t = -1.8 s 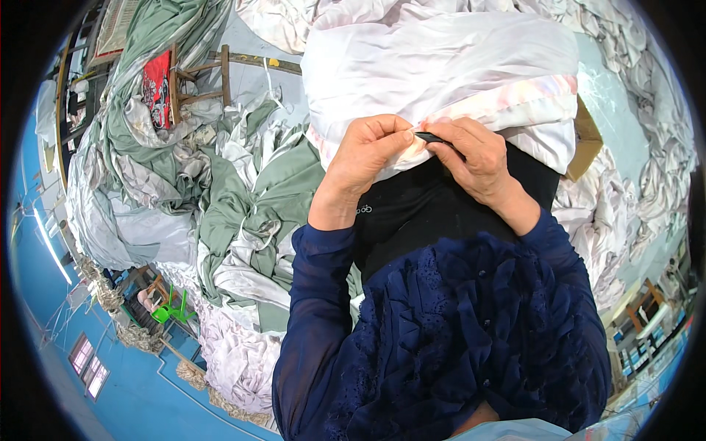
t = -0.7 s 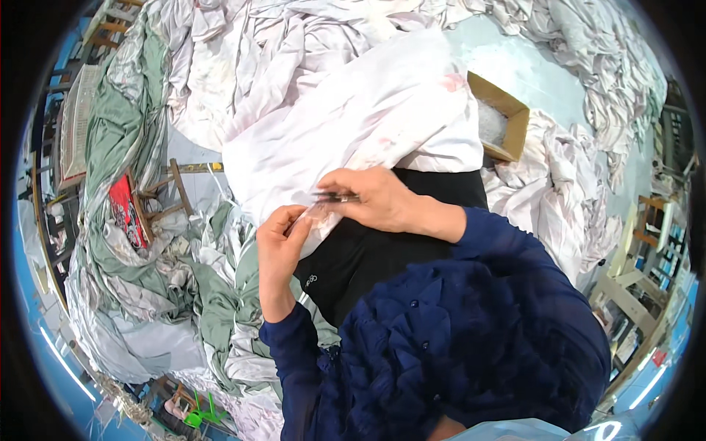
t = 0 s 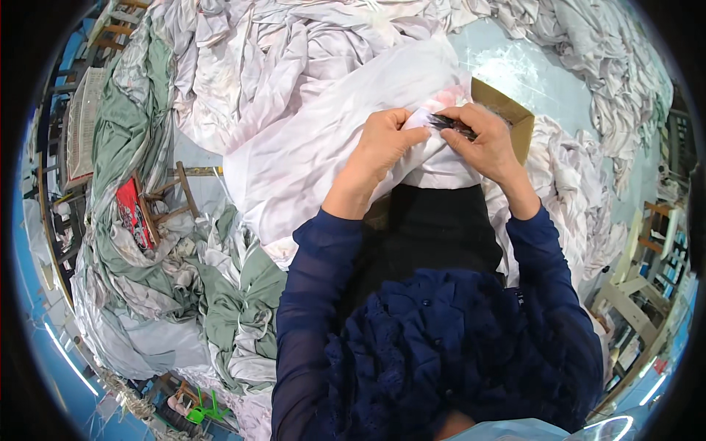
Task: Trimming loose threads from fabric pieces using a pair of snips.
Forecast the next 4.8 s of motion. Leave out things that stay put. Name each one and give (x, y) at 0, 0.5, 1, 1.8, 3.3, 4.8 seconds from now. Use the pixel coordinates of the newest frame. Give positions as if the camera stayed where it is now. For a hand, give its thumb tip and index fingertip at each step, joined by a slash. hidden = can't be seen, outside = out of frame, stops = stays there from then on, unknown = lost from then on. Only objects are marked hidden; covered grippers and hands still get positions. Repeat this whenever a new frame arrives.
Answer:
pale pink floral fabric: (342, 138) (347, 128) (347, 128) (356, 120) (326, 146) (336, 181)
black thread snips: (450, 125) (447, 129) (443, 129) (488, 96) (397, 133) (385, 232)
left hand: (425, 131)/(421, 131) (419, 129)/(420, 132) (419, 128)/(422, 129) (419, 130)/(421, 129) (349, 169)/(357, 182) (332, 258)/(337, 251)
right hand: (448, 133)/(447, 115) (442, 137)/(438, 120) (438, 136)/(436, 122) (486, 102)/(480, 92) (404, 134)/(385, 116) (395, 227)/(366, 221)

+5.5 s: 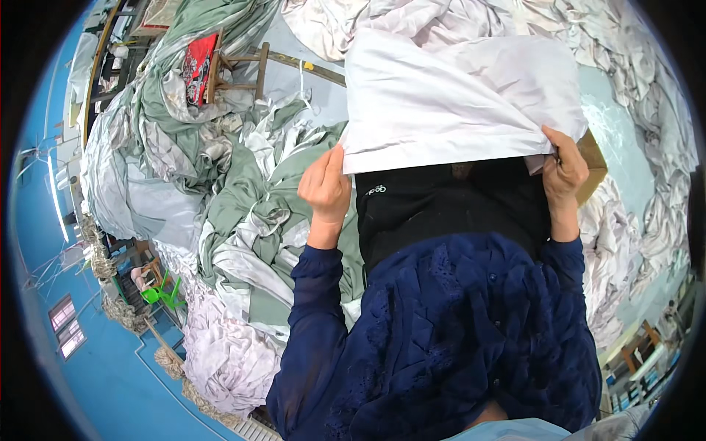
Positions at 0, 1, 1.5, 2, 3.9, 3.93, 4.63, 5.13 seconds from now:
black thread snips: (556, 155) (452, 165) (413, 130) (402, 162) (486, 172) (490, 173) (420, 164) (623, 137)
left hand: (333, 164)/(340, 147) (342, 175)/(351, 169) (359, 160)/(359, 150) (374, 163)/(374, 160) (353, 165)/(356, 157) (351, 166)/(355, 158) (358, 162)/(359, 151) (333, 155)/(336, 148)
right hand: (559, 152)/(547, 127) (443, 168)/(437, 150) (400, 144)/(406, 140) (404, 163)/(395, 152) (475, 177)/(479, 176) (473, 182)/(477, 183) (429, 163)/(423, 155) (609, 124)/(603, 124)

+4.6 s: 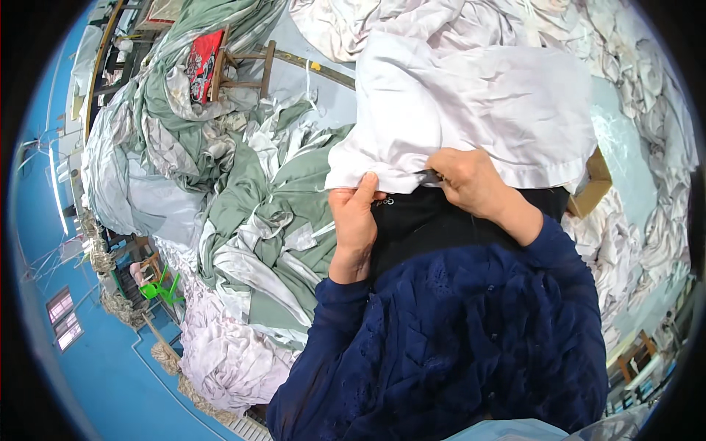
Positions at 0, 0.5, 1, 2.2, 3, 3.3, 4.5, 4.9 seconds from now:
pale pink floral fabric: (466, 110) (476, 115) (496, 112) (471, 110) (467, 107) (467, 110) stops
black thread snips: (430, 175) (631, 155) (633, 176) (431, 149) (458, 133) (454, 157) (492, 180) (574, 171)
left hand: (367, 170)/(368, 159) (341, 162)/(344, 154) (360, 152)/(362, 148) (394, 164)/(397, 155) (385, 157)/(387, 148) (369, 154)/(374, 148) (325, 157)/(329, 152) (313, 167)/(320, 160)
right hand: (439, 175)/(433, 166) (619, 142)/(613, 142) (623, 173)/(622, 167) (416, 161)/(414, 149) (439, 140)/(442, 143) (434, 168)/(439, 149) (500, 175)/(496, 163) (566, 161)/(570, 144)

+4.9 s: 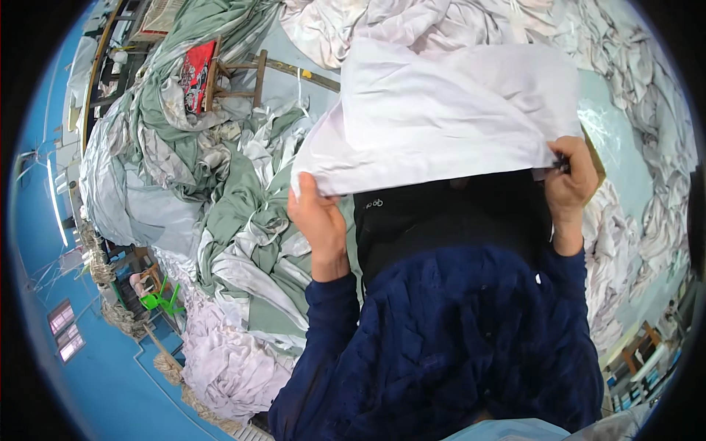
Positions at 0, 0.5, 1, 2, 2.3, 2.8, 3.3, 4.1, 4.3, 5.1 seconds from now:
pale pink floral fabric: (447, 112) (470, 100) (473, 100) (603, 107) (532, 111) (482, 107) (466, 117) (475, 113) (476, 110) (480, 102)
black thread snips: (560, 163) (448, 171) (461, 180) hidden hidden hidden (601, 116) (525, 90) (521, 86) (537, 71)
left hand: (301, 173)/(309, 166) (434, 173)/(438, 175) (397, 146)/(404, 134) (191, 43)/(206, 29) (263, 88)/(267, 78) (321, 90)/(321, 97) (343, 96)/(341, 94) (487, 94)/(484, 86) (492, 95)/(491, 92) (502, 87)/(502, 86)
right hand: (552, 155)/(555, 137) (441, 178)/(429, 148) (448, 181)/(443, 174) unknown

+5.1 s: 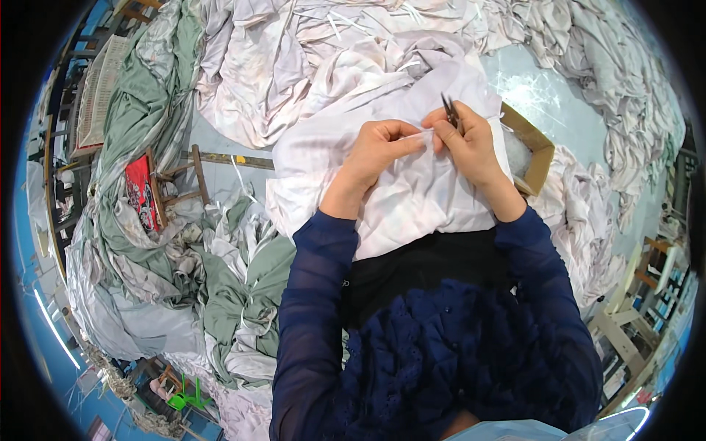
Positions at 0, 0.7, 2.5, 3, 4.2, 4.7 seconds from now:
pale pink floral fabric: (403, 171) (396, 166) (415, 159) (425, 164) (460, 111) (442, 115)
black thread snips: (451, 114) (531, 111) (536, 132) (520, 144) (500, 127) (489, 127)
left hand: (420, 144)/(421, 141) (413, 141)/(413, 141) (407, 141)/(407, 142) (457, 135)/(451, 133) (461, 130)/(462, 130) (448, 133)/(448, 133)
right hand: (437, 120)/(437, 124) (515, 117)/(515, 116) (518, 129)/(519, 131) (506, 140)/(511, 126) (496, 122)/(501, 121) (528, 125)/(528, 128)

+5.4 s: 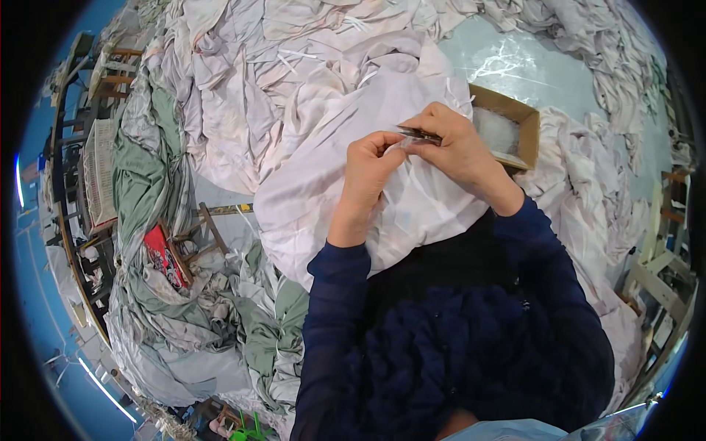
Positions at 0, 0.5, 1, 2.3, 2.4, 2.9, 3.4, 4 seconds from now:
pale pink floral fabric: (381, 182) (385, 183) (406, 192) (361, 200) (353, 201) (334, 242) (344, 214) (330, 199)
black thread snips: (420, 135) (498, 111) (445, 131) (525, 133) (541, 130) (627, 119) hidden hidden
left hand: (405, 150)/(407, 141) (403, 155)/(404, 146) (415, 167)/(414, 158) (265, 271)/(259, 259) (264, 268)/(258, 258) (239, 346)/(231, 349) (272, 251)/(272, 251) (281, 252)/(278, 250)
right hand: (419, 147)/(410, 129) (486, 105)/(486, 108) (449, 137)/(438, 121) (515, 128)/(514, 120) (529, 124)/(529, 114) (620, 115)/(619, 108) (503, 89)/(496, 77) (398, 189)/(400, 187)

